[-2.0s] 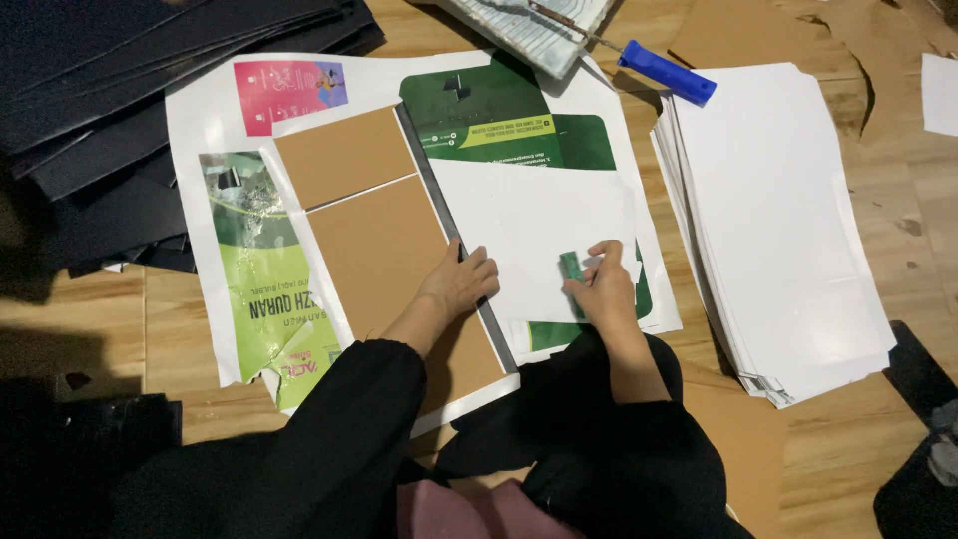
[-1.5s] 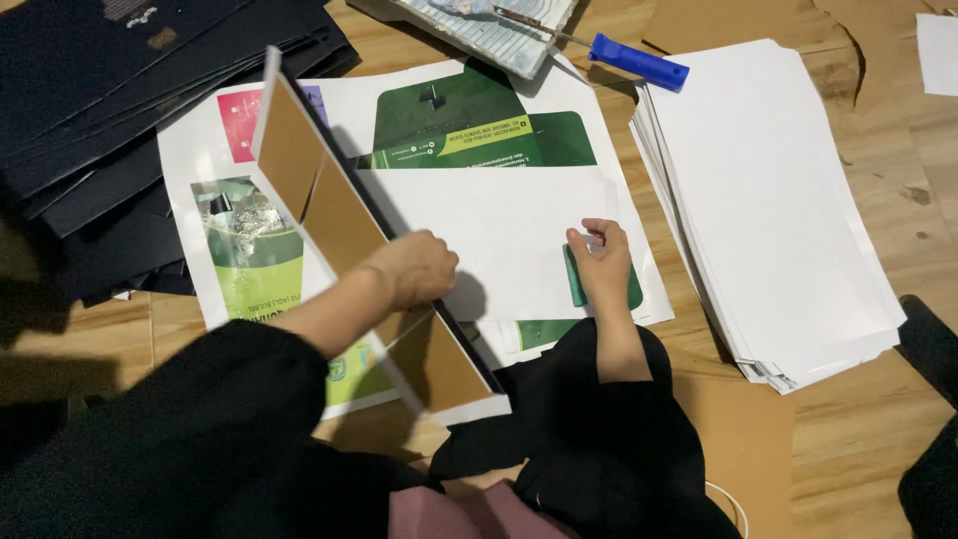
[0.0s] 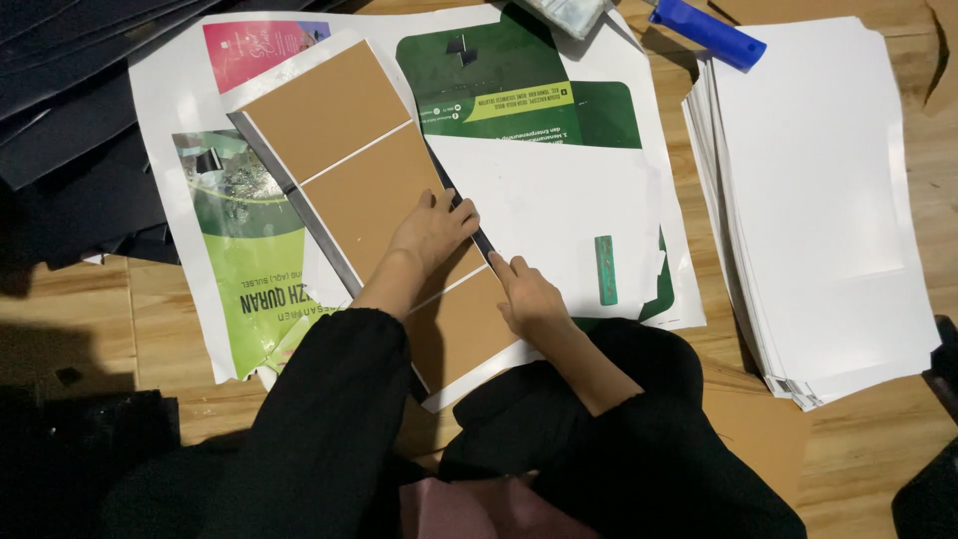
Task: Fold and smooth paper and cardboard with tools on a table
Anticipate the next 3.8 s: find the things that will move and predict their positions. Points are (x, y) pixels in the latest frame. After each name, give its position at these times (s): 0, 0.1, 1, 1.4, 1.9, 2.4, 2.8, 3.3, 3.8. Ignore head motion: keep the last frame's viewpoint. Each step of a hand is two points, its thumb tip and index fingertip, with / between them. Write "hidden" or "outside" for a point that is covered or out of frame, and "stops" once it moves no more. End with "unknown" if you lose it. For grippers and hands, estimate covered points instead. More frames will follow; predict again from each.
black-edged cardboard folder cover: (392, 225) (388, 222) (386, 207) (385, 215) (392, 224) (397, 247) (395, 259) (395, 264) (401, 265)
small green smoothing tool: (605, 269) (605, 269) (509, 288) (522, 262) (512, 278) (471, 253) (471, 264) (479, 261) (440, 219)
left hand: (430, 240)/(470, 222) (433, 238)/(470, 217) (427, 233)/(468, 213) (428, 232)/(465, 207) (431, 267)/(463, 215) (416, 250)/(454, 178) (368, 214)/(408, 130) (376, 228)/(404, 136) (383, 232)/(404, 142)
right hand: (501, 308)/(495, 258) (501, 303)/(501, 252) (528, 298)/(516, 281) (526, 284)/(525, 240) (518, 294)/(513, 271) (486, 271)/(481, 252) (480, 280)/(479, 264) (487, 281)/(482, 257) (453, 235)/(445, 216)

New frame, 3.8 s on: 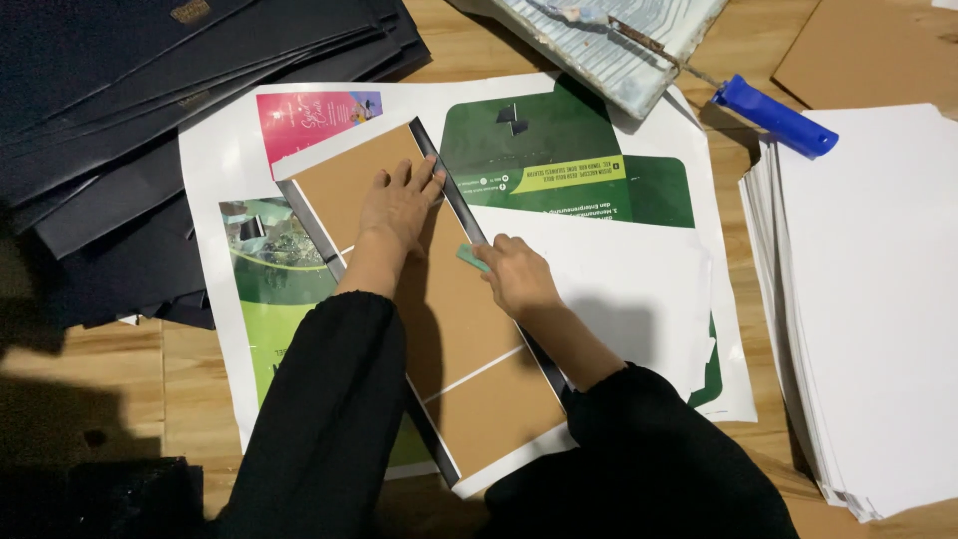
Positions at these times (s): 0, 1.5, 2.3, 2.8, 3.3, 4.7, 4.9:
small green smoothing tool: (474, 259) (474, 211) (433, 145) (458, 202) (497, 292) (644, 354) (650, 371)
left hand: (415, 265)/(442, 177) (421, 274)/(443, 182) (422, 277)/(437, 189) (427, 272)/(422, 169) (412, 239)/(424, 181) (428, 370)/(376, 347) (409, 362)/(374, 349)
right hand: (486, 274)/(479, 254) (478, 229)/(475, 205) (445, 162)/(440, 141) (465, 217)/(461, 192) (498, 307)/(499, 279) (637, 357)/(666, 321) (614, 366)/(627, 344)

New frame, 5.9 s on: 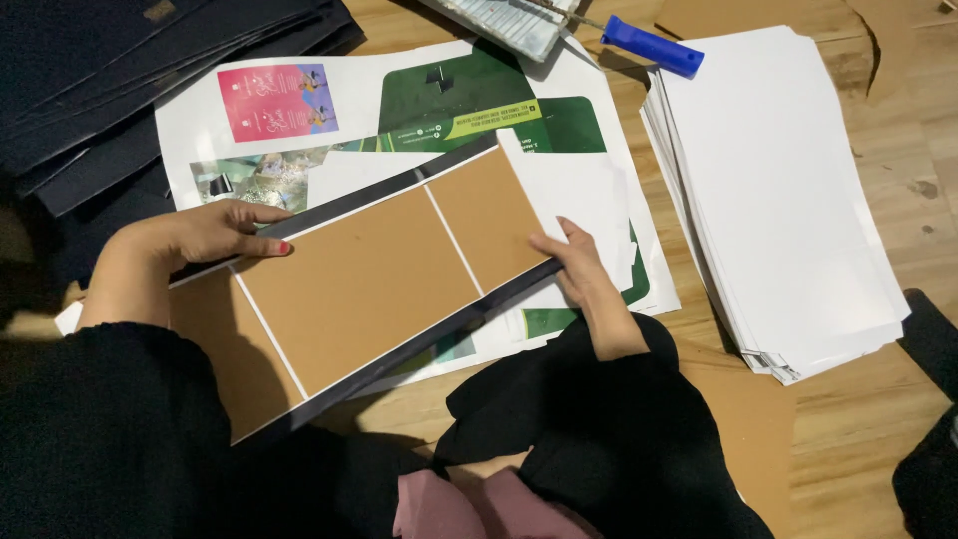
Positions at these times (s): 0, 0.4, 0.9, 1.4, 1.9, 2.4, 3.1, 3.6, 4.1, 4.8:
black-edged cardboard folder cover: (344, 284) (338, 304) (339, 319) (340, 312) (335, 317) (342, 321) (339, 310) (362, 324) (347, 175) (346, 322)
small green smoothing tool: (583, 280) (583, 280) (583, 280) (519, 239) (508, 285) (468, 222) (526, 294) (584, 257) (586, 270) (590, 286)
left hand: (285, 252)/(297, 220) (324, 276)/(303, 227) (465, 259)/(496, 233) (435, 274)/(481, 232) (434, 270)/(476, 235) (443, 267)/(469, 244) (468, 257)/(501, 237) (414, 219)/(419, 227) (106, 203)/(63, 196) (428, 339)/(427, 262)
right hand: (530, 237)/(557, 218) (491, 284)/(506, 250) (497, 294)/(498, 252) (526, 256)/(529, 234) (513, 300)/(516, 280) (491, 240)/(476, 217) (531, 308)/(538, 275) (560, 242)/(574, 232) (636, 216)/(552, 217) (493, 298)/(509, 265)

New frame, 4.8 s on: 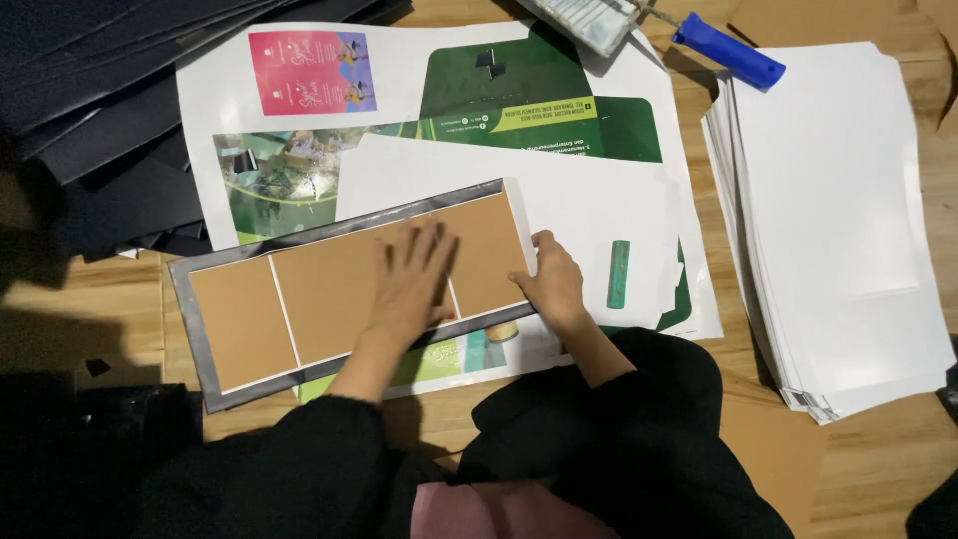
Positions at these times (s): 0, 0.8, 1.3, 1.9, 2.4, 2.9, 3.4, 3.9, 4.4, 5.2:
black-edged cardboard folder cover: (356, 290) (353, 295) (354, 292) (356, 303) (358, 304) (353, 300) (360, 296) (372, 314) (382, 211) (410, 254)
small green smoothing tool: (618, 274) (531, 194) (524, 245) (528, 204) (514, 246) (518, 314) (583, 267) (565, 272) (606, 290) (495, 316)
left hand: (441, 315)/(449, 234) (461, 276)/(512, 239) (456, 280)/(506, 238) (462, 287)/(508, 246) (470, 275)/(495, 249) (458, 304)/(473, 217) (363, 295)/(348, 243) (393, 255)/(400, 250) (454, 219)/(483, 211) (464, 283)/(472, 237)
right hand: (514, 278)/(533, 244) (535, 215)/(541, 182) (536, 268)/(534, 238) (530, 231)/(531, 198) (531, 262)/(528, 243) (539, 321)/(538, 321) (567, 272)/(570, 253) (548, 267)/(549, 246) (591, 283)/(588, 277) (499, 327)/(496, 301)

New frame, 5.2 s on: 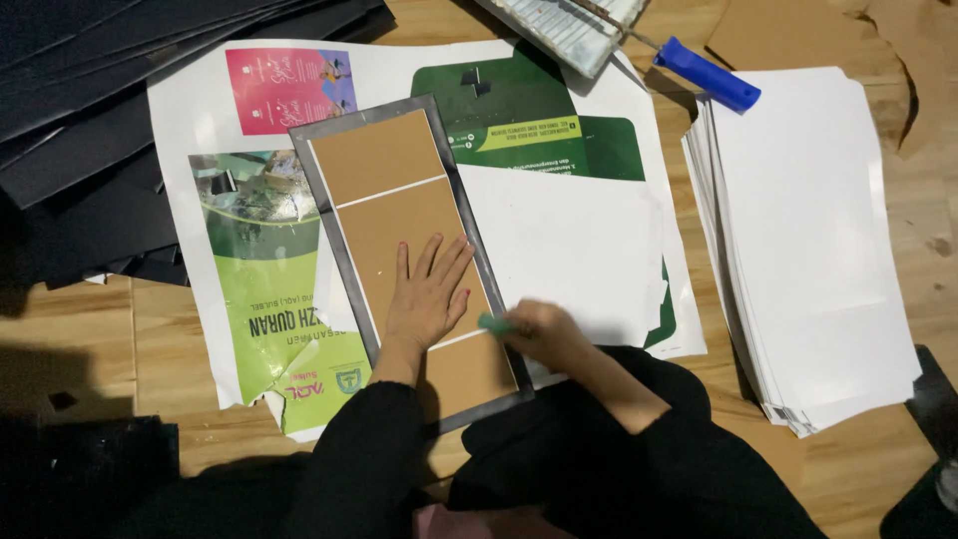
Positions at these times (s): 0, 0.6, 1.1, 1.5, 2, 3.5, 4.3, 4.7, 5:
black-edged cardboard folder cover: (410, 264) (417, 286) (421, 287) (427, 294) (429, 283) outside stops
small green smoothing tool: (498, 325) (453, 214) (448, 222) (471, 214) (491, 309) hidden (588, 265) (633, 236) (641, 220)
white paper sheet with notched corners: (546, 255) (546, 255) (546, 255) (546, 255) (546, 255) (546, 255) (487, 249) (439, 247) (410, 233)
left hand: (466, 293)/(474, 247) (466, 314)/(473, 268) (469, 315)/(476, 268) (471, 314)/(465, 264) (468, 309)/(452, 251) (114, 241)/(13, 200) (338, 279)/(331, 270) (266, 249)/(259, 230) (246, 290)/(229, 280)
right hand: (501, 336)/(498, 310) (462, 234)/(457, 211) (457, 233)/(447, 211) (467, 233)/(464, 209) (490, 318)/(504, 308) (415, 118)/(377, 65) (586, 280)/(596, 254) (625, 251)/(646, 233) (636, 233)/(659, 213)

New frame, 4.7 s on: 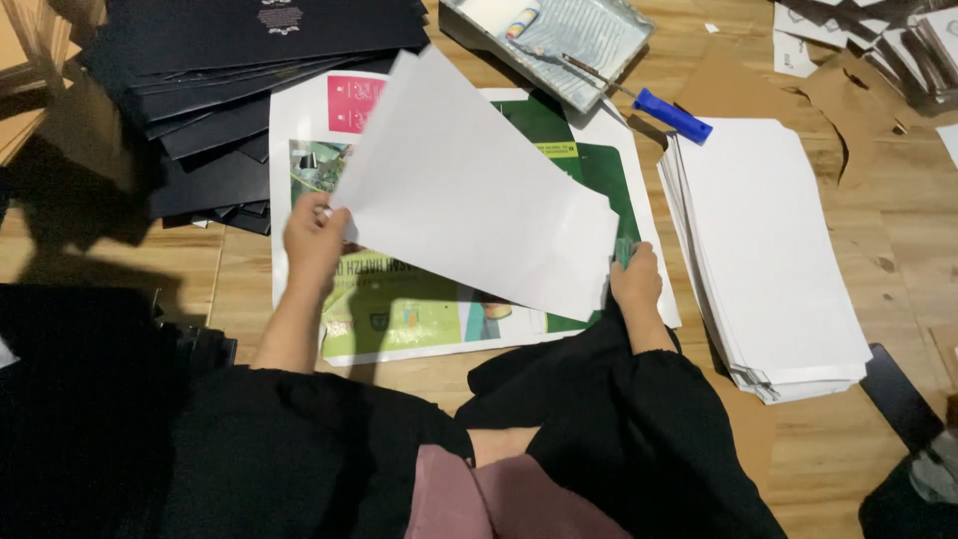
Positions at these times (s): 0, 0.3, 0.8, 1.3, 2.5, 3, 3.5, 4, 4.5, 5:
white paper sheet with notched corners: (472, 202) (447, 209) (468, 243) (471, 212) stops
white paper sheet with notched corners: (769, 252) (769, 252) (769, 252) (759, 215) hidden hidden (591, 136) (467, 189) (460, 201) (469, 202)
left hand: (340, 216)/(335, 204) (309, 262)/(295, 256) (334, 305)/(309, 292) (351, 283)/(324, 268) (354, 275)/(331, 258) (476, 248)/(428, 176) (368, 205)/(388, 187) (361, 234)/(351, 240) (354, 246)/(325, 214) (367, 251)/(337, 215)
right hand: (618, 265)/(635, 252) (625, 246)/(644, 231) (646, 284)/(661, 276) (756, 273)/(842, 282) unknown

